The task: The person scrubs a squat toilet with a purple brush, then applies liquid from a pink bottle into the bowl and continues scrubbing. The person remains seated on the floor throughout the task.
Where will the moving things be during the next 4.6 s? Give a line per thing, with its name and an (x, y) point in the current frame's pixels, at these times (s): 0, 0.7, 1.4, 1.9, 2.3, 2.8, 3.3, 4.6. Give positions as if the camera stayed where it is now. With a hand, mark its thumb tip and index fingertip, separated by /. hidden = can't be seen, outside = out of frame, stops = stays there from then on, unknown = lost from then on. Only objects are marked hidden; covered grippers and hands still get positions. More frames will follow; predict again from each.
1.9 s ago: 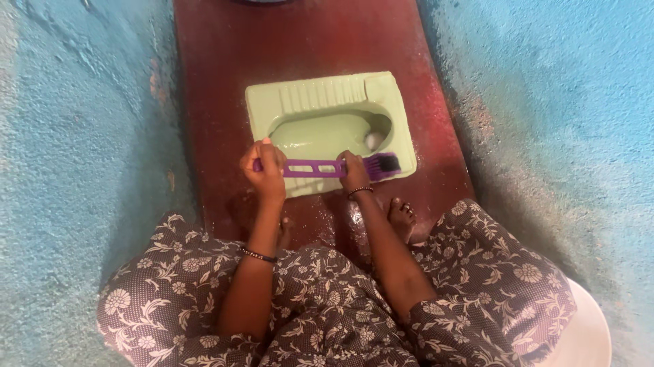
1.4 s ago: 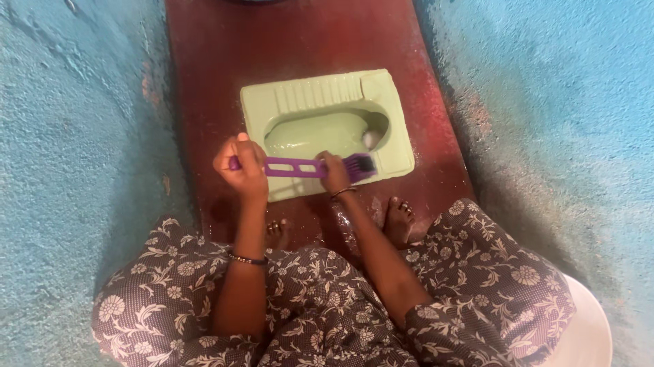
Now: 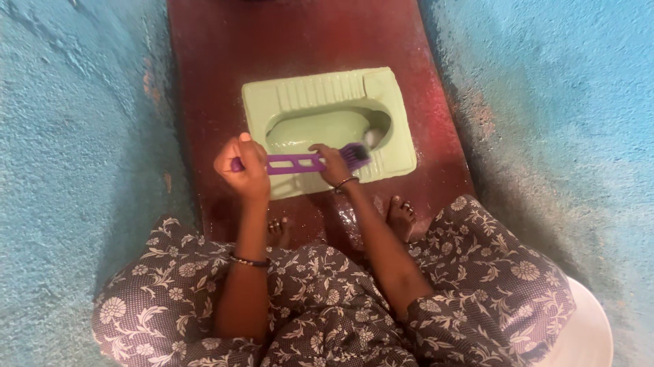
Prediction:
purple toilet brush: (305, 163) (301, 166) (303, 164) (327, 162) (308, 166) (300, 167) (327, 166) (337, 162)
left hand: (245, 135)/(253, 163) (272, 142)/(269, 169) (287, 141)/(280, 170) (305, 146)/(296, 171) (286, 143)/(279, 167) (268, 144)/(268, 171) (275, 154)/(269, 172) (291, 129)/(282, 151)
right hand: (316, 160)/(311, 149) (296, 167)/(304, 168) (292, 169)/(293, 160) (323, 157)/(327, 158) (303, 165)/(304, 162) (301, 165)/(305, 165) (332, 155)/(340, 159) (348, 160)/(352, 164)

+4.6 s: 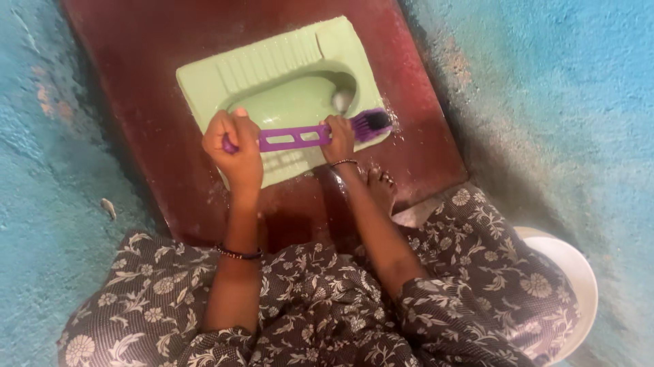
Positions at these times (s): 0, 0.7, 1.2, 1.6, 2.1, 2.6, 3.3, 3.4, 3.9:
purple toilet brush: (309, 136) (255, 97) (272, 95) (311, 82) (289, 78) (268, 82) (261, 89) (277, 85) (244, 109)
left hand: (245, 115)/(238, 144) (223, 122)/(228, 150) (234, 119)/(243, 142) (253, 92)/(250, 121) (241, 86)/(241, 116) (235, 88)/(236, 123) (240, 95)/(242, 119) (239, 86)/(236, 122) (223, 120)/(230, 157)
right hand: (322, 126)/(326, 129) (255, 89)/(257, 82) (280, 84)/(280, 76) (322, 75)/(322, 69) (302, 73)/(300, 60) (273, 75)/(277, 73) (263, 80)/(268, 75) (286, 76)/(288, 67) (242, 103)/(241, 91)

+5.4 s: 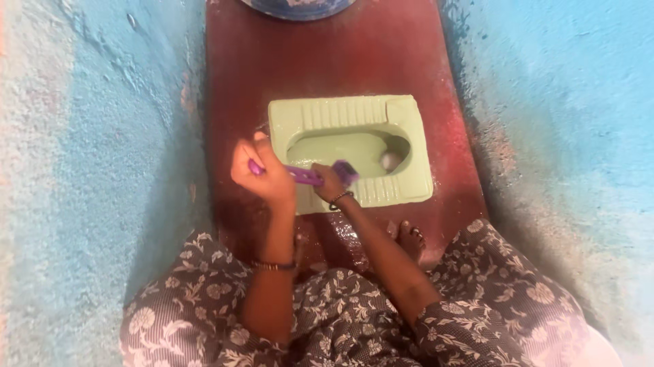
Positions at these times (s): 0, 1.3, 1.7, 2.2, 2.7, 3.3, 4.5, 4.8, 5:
purple toilet brush: (307, 177) (341, 178) (348, 180) (341, 176) (350, 182) (328, 182) (350, 182) (333, 184) (337, 179)
left hand: (262, 132)/(264, 164) (325, 155)/(315, 180) (333, 164)/(325, 191) (307, 151)/(300, 177) (349, 172)/(330, 198) (311, 163)/(298, 190) (301, 156)/(293, 180) (323, 171)/(310, 197) (291, 155)/(285, 179)
right hand: (313, 176)/(315, 178) (337, 172)/(341, 174) (340, 170)/(344, 168) (352, 167)/(351, 166) (319, 171)/(330, 179) (325, 178)/(326, 171) (360, 178)/(359, 173) (330, 175)/(330, 170) (350, 175)/(347, 170)

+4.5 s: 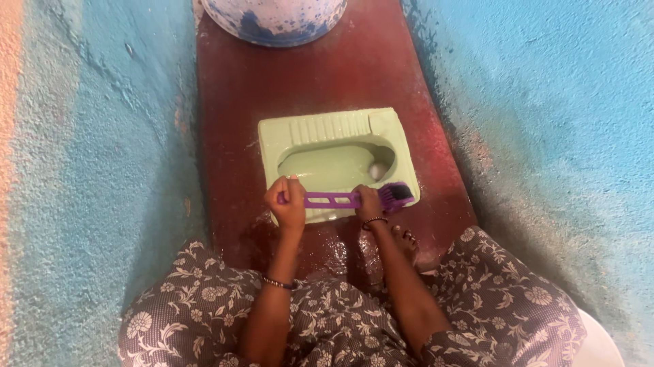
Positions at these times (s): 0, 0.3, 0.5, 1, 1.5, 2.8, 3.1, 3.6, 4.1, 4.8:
purple toilet brush: (344, 200) (327, 203) (331, 198) (320, 205) (332, 201) (305, 187) (301, 184) (292, 179) (330, 171) (312, 181)
left hand: (295, 177)/(288, 199) (314, 187)/(304, 212) (285, 176)/(280, 199) (305, 186)/(297, 213) (294, 180)/(289, 206) (309, 165)/(304, 179) (291, 164)/(285, 175) (312, 176)/(307, 185) (325, 167)/(315, 181) (319, 173)/(312, 174)
right hand: (355, 198)/(354, 193) (326, 197)/(326, 191) (346, 196)/(342, 191) (322, 204)/(319, 195) (336, 198)/(336, 193) (293, 195)/(295, 187) (288, 196)/(289, 191) (284, 192)/(280, 192) (327, 172)/(330, 166) (300, 186)/(297, 186)

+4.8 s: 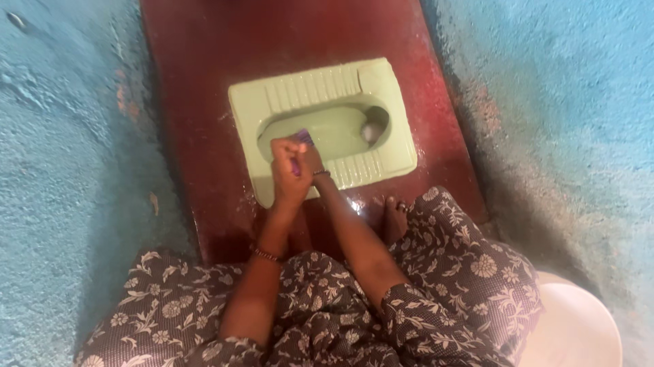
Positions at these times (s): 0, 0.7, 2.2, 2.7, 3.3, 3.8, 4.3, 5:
purple toilet brush: (299, 148) (318, 157) (310, 158) (327, 155) (342, 156) (346, 152) (341, 152) (314, 156)
left hand: (303, 146)/(294, 147) (291, 163)/(295, 160) (283, 162)/(291, 160) (300, 164)/(310, 159) (322, 154)/(334, 148) (320, 153)/(328, 149) (315, 157)/(325, 155) (292, 155)/(304, 158)
right hand: (289, 150)/(287, 149) (303, 165)/(310, 153) (304, 162)/(308, 154) (319, 163)/(323, 154) (332, 159)/(337, 152) (333, 157)/(338, 150) (327, 158)/(332, 151) (302, 159)/(306, 153)

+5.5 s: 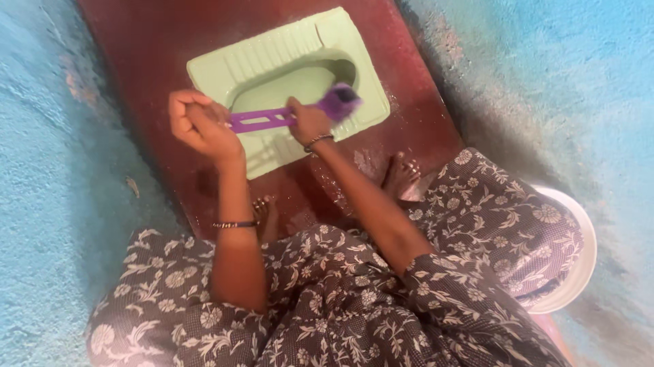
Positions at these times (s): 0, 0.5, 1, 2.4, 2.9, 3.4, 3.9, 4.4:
purple toilet brush: (283, 117) (301, 121) (322, 117) (353, 108) (353, 108) (335, 117) (314, 141) (327, 142)
pink bottle: hidden hidden hidden hidden hidden outside (342, 65) (343, 88)
left hand: (201, 102)/(213, 105) (243, 89)/(255, 94) (269, 95)/(281, 100) (296, 84)/(302, 75) (291, 86)/(301, 85) (302, 77)/(304, 70) (316, 98)/(280, 46) (341, 110)/(319, 71)
right hand: (291, 119)/(292, 112) (307, 124)/(308, 116) (328, 126)/(323, 111) unknown

